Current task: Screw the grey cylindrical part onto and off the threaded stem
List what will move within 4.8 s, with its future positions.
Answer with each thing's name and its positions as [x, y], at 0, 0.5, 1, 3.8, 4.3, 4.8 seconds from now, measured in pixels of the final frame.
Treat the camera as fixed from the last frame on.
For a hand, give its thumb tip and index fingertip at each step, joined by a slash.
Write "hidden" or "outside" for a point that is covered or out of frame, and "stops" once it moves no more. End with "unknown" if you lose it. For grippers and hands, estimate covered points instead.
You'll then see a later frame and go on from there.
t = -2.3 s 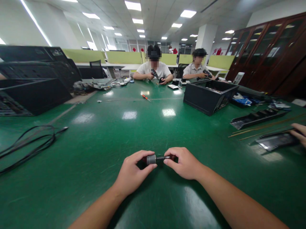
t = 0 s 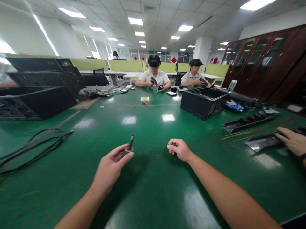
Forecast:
grey cylindrical part with black stem: [129, 150] [93, 172] [5, 225] hidden hidden [67, 189]
small metal threaded piece: [168, 147] [166, 149] [161, 154] hidden hidden hidden
right hand: [168, 146]/[169, 150] [165, 149]/[166, 151] [160, 152]/[162, 166] [165, 144]/[165, 156] stops

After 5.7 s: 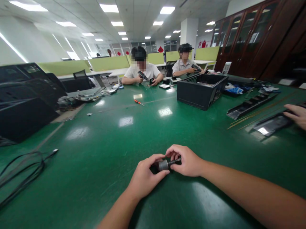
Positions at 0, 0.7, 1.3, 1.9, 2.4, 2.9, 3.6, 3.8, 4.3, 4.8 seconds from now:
grey cylindrical part with black stem: [164, 165] [160, 160] [161, 161] [161, 161] [161, 161] [161, 161] [160, 161] stops
small metal threaded piece: [178, 161] [175, 157] [176, 157] [176, 158] [176, 158] [176, 158] [175, 157] [175, 157] stops
left hand: [167, 172]/[167, 160] [163, 165]/[161, 158] [165, 166]/[162, 158] [165, 166]/[163, 158] [165, 166]/[163, 159] [165, 166]/[162, 158] [164, 165]/[162, 158] [165, 164]/[161, 157] stops
right hand: [173, 167]/[167, 159] [170, 168]/[165, 158] [169, 163]/[166, 161] [169, 163]/[167, 161] [170, 163]/[168, 162] [171, 163]/[169, 161] [171, 162]/[170, 160] [171, 162]/[170, 161] [171, 161]/[170, 160] [171, 160]/[171, 158]

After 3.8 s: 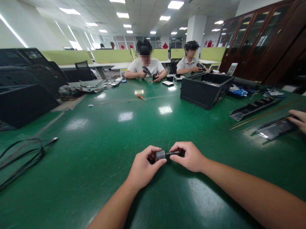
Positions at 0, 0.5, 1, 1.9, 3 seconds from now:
right hand: [171, 158]/[171, 156] [172, 157]/[171, 155] [172, 155]/[171, 154] [173, 153]/[172, 152] [174, 152]/[173, 151]

